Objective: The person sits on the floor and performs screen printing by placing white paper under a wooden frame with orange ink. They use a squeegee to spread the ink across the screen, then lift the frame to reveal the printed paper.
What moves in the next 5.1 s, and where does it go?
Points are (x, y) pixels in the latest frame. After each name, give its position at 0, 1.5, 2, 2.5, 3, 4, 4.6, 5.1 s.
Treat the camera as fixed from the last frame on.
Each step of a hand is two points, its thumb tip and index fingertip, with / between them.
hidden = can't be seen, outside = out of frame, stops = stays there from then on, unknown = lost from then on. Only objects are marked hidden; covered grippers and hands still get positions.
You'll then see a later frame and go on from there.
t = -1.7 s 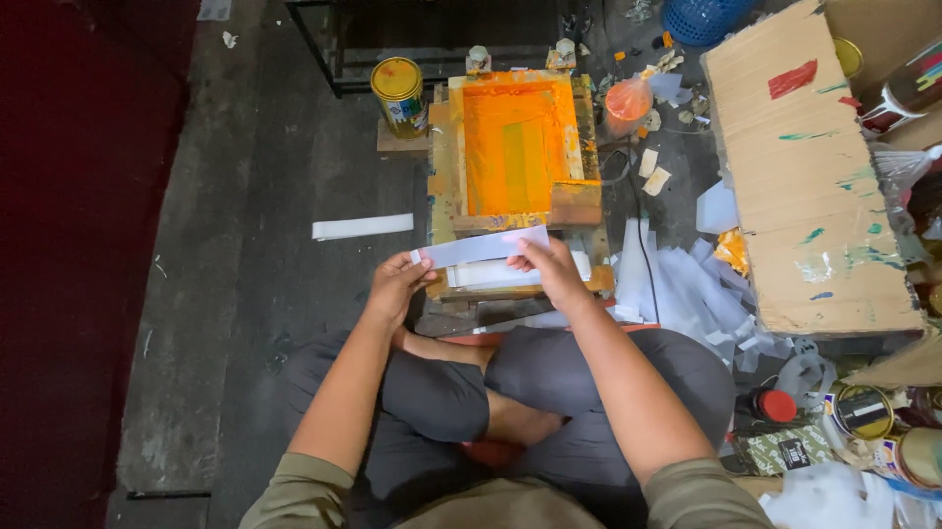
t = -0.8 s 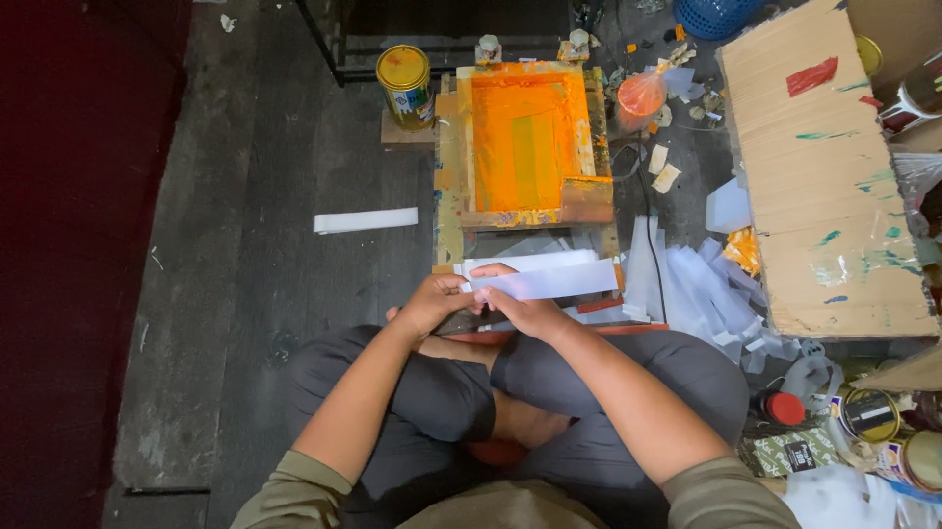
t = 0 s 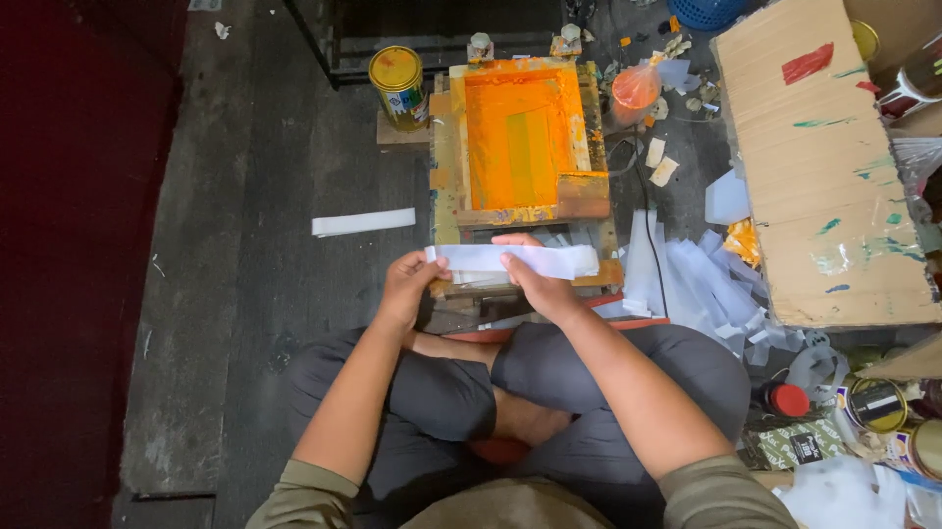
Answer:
translucent white paper strip: (500, 260) (427, 267) (433, 258) (458, 239) (464, 230) (481, 239) (487, 237) (510, 259)
left hand: (444, 261)/(442, 262) (478, 281)/(483, 259) (429, 248)/(434, 231) (395, 239)/(396, 243) (397, 245)/(397, 233) (413, 249)/(406, 236) (417, 251)/(411, 238) (439, 266)/(434, 240)
right hand: (506, 257)/(494, 243) (483, 287)/(482, 283) (502, 266)/(498, 259) (523, 243)/(522, 237) (531, 236)/(526, 229) (531, 239)/(550, 202) (527, 242)/(554, 186) (503, 264)/(499, 224)

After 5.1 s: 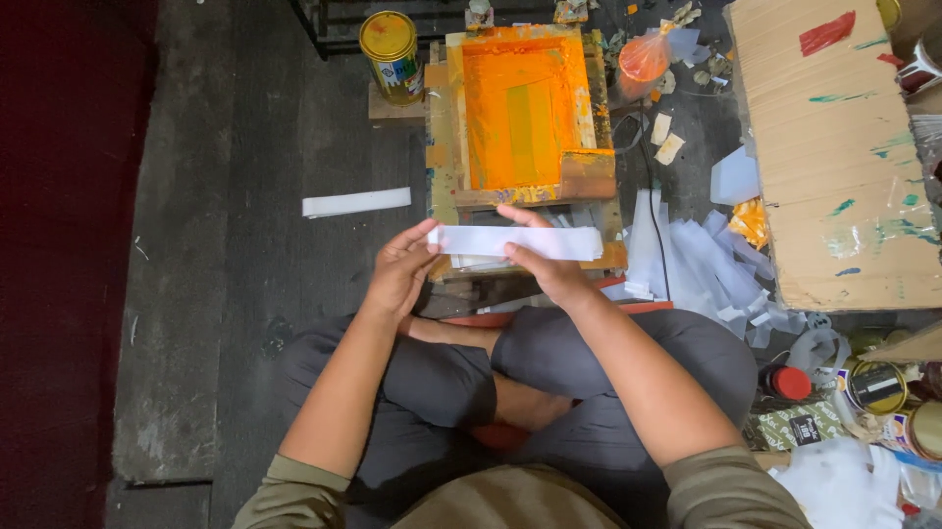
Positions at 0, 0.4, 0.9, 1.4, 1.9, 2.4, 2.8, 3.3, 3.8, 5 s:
translucent white paper strip: (512, 242) (541, 252) (546, 249) (525, 249) (485, 242) (448, 233) (446, 229) (426, 249) (423, 262) (443, 231)
left hand: (437, 249)/(431, 222) (461, 271)/(462, 234) (467, 280)/(472, 249) (450, 252)/(450, 238) (430, 235)/(418, 228) (385, 224)/(373, 226) (384, 223)/(367, 215) (446, 246)/(450, 229) (478, 272)/(469, 257) (382, 226)/(390, 214)
right hand: (506, 249)/(501, 205) (492, 261)/(483, 229) (500, 249)/(490, 225) (501, 249)/(491, 230) (505, 247)/(495, 227) (509, 239)/(495, 219) (519, 233)/(505, 220) (502, 249)/(496, 245) (487, 273)/(493, 273) (511, 242)/(517, 243)

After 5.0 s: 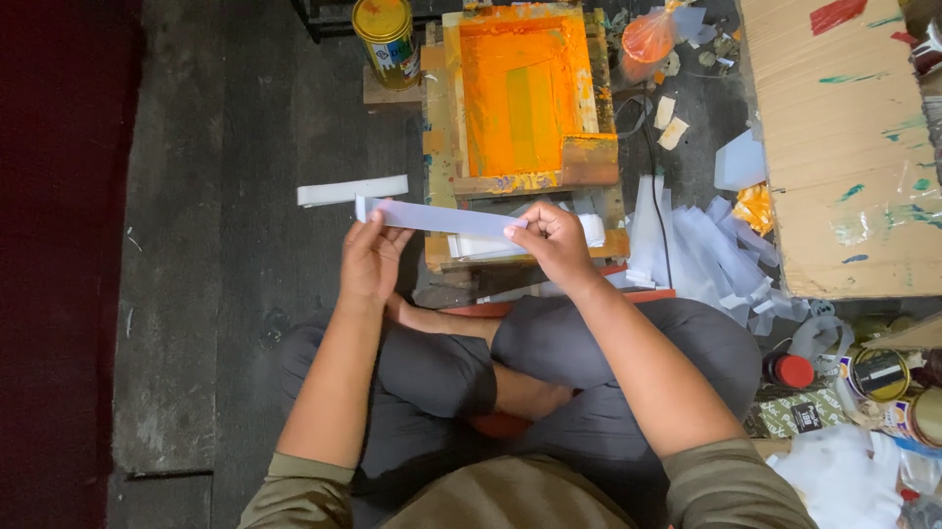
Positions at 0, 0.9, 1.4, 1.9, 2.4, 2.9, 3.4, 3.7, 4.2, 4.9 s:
translucent white paper strip: (440, 219) (480, 214) (495, 229) (498, 234) (509, 222) (517, 214) (513, 217) (504, 223) (497, 223) (487, 232)
left hand: (377, 214)/(386, 202) (411, 222)/(400, 217) (426, 228)/(413, 221) (433, 229)/(427, 217) (441, 235)/(431, 228) (459, 256)/(454, 242) (483, 286)/(484, 264) (491, 297)/(492, 277) (489, 287)/(487, 268) (476, 278)/(475, 259)
right hand: (510, 230)/(516, 231) (540, 210)/(543, 205) (500, 244)/(510, 250) (497, 248)/(516, 260) (507, 237)/(514, 252) (520, 221)/(522, 233) (519, 219)/(525, 231) (511, 221)/(518, 228) (506, 221)/(510, 226) (513, 220)/(502, 202)

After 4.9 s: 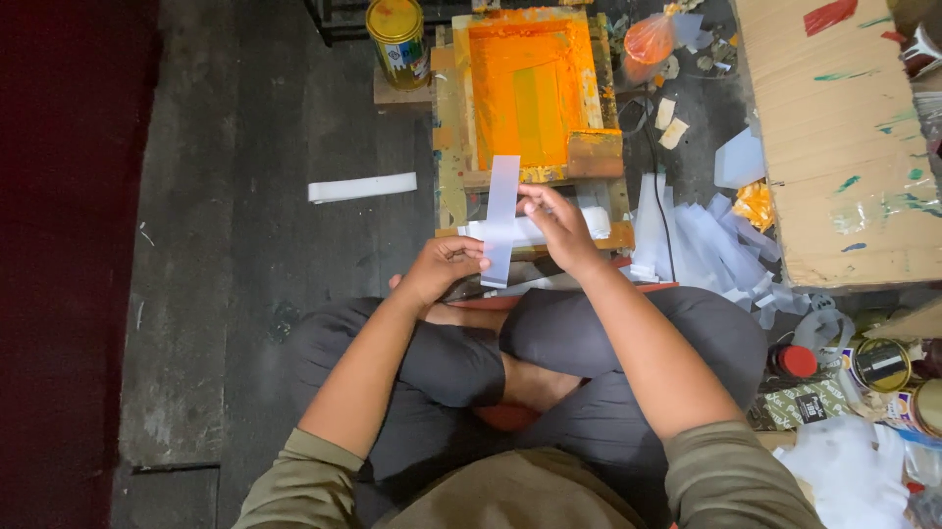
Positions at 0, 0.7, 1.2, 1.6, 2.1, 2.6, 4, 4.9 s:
translucent white paper strip: (500, 220) (496, 234) (500, 242) (524, 245) (563, 218) (525, 233) (542, 223) (524, 153)
wooden screen frame with orange ink: (530, 97) (530, 97) (530, 97) (530, 97) (530, 97) (530, 97) (532, 87) (538, 44)
wooden squeegee: (596, 153) (596, 153) (596, 153) (596, 153) (596, 153) (596, 153) (596, 153) (616, 77)
left hand: (489, 267)/(488, 248) (486, 267)/(487, 247) (489, 283)/(494, 262) (515, 285)/(515, 267) (547, 252)/(546, 236) (511, 272)/(511, 248) (523, 262)/(530, 242) (521, 216)/(515, 186)
right hand: (526, 207)/(515, 191) (533, 207)/(537, 171) (564, 185)/(569, 133) (561, 191)/(570, 128) (563, 185)/(562, 135) (555, 186)/(559, 128) (565, 177)/(563, 135) (576, 106)/(594, 70)

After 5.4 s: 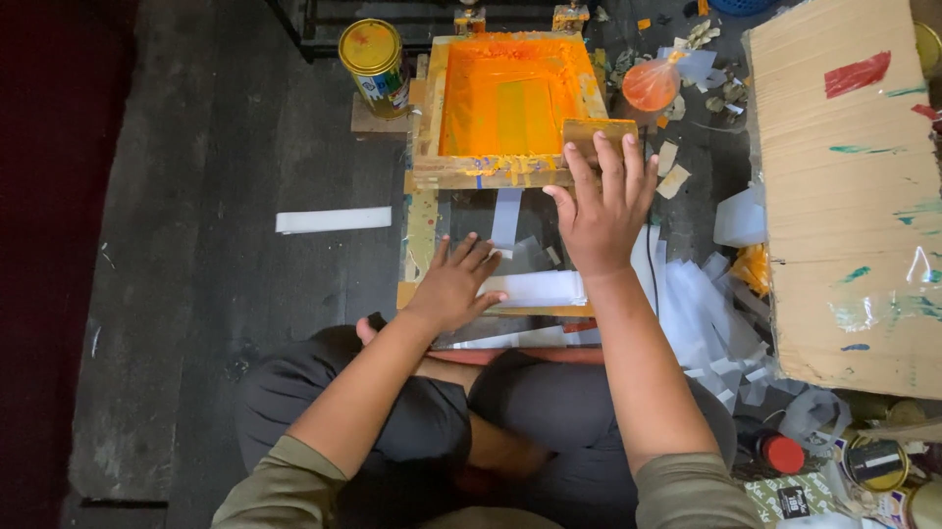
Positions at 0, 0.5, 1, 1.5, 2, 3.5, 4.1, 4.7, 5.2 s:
translucent white paper strip: (505, 220) (504, 217) (502, 246) stops
wooden screen frame with orange ink: (512, 106) (512, 106) (512, 113) (509, 138) (510, 147) stops
wooden squeegee: (601, 138) (600, 140) (599, 149) hidden hidden (518, 200) (503, 144) (500, 159) (504, 198)
left hand: (508, 296)/(498, 258) (516, 296)/(504, 251) (512, 290)/(501, 245) (438, 252)/(435, 224) (444, 241)/(423, 209) (449, 246)/(436, 222) (445, 231)/(434, 209) (441, 224)/(436, 208) (440, 225)/(436, 211)
right hand: (546, 185)/(568, 149) (548, 185)/(567, 150) (546, 197)/(567, 164) (539, 238)/(545, 193) (541, 247)/(544, 191) (520, 216)/(512, 209) (504, 147)/(504, 150) (503, 187)/(496, 154) (519, 225)/(494, 203)

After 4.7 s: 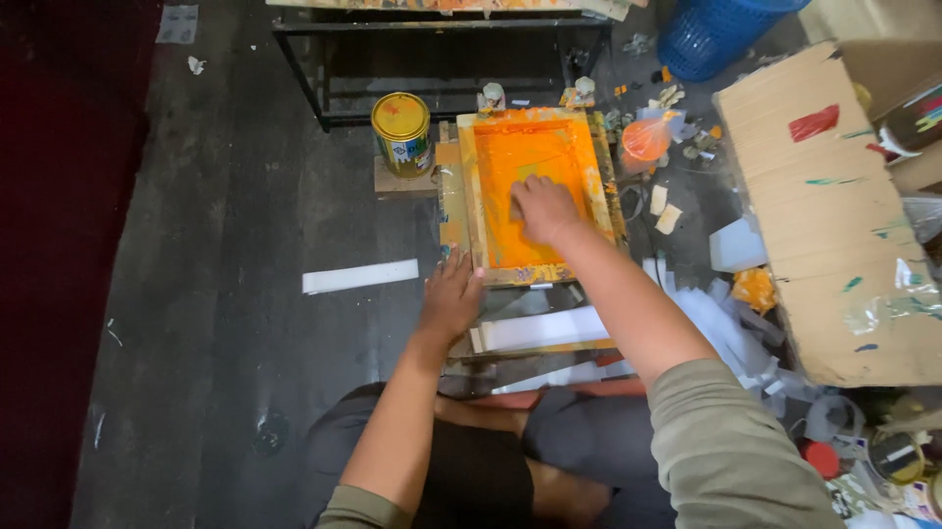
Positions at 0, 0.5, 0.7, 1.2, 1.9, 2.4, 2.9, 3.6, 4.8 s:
wooden squeegee: (518, 206) (529, 242) (531, 255) (525, 188) (518, 208) (532, 255) (520, 186) (533, 248) (522, 207)
right hand: (527, 230)/(518, 201) (551, 263)/(523, 245) (550, 263)/(523, 251) (539, 198)/(526, 199) (535, 222)/(512, 193) (550, 263)/(528, 257) (530, 200)/(521, 194) (551, 266)/(533, 245) (533, 222)/(520, 204)

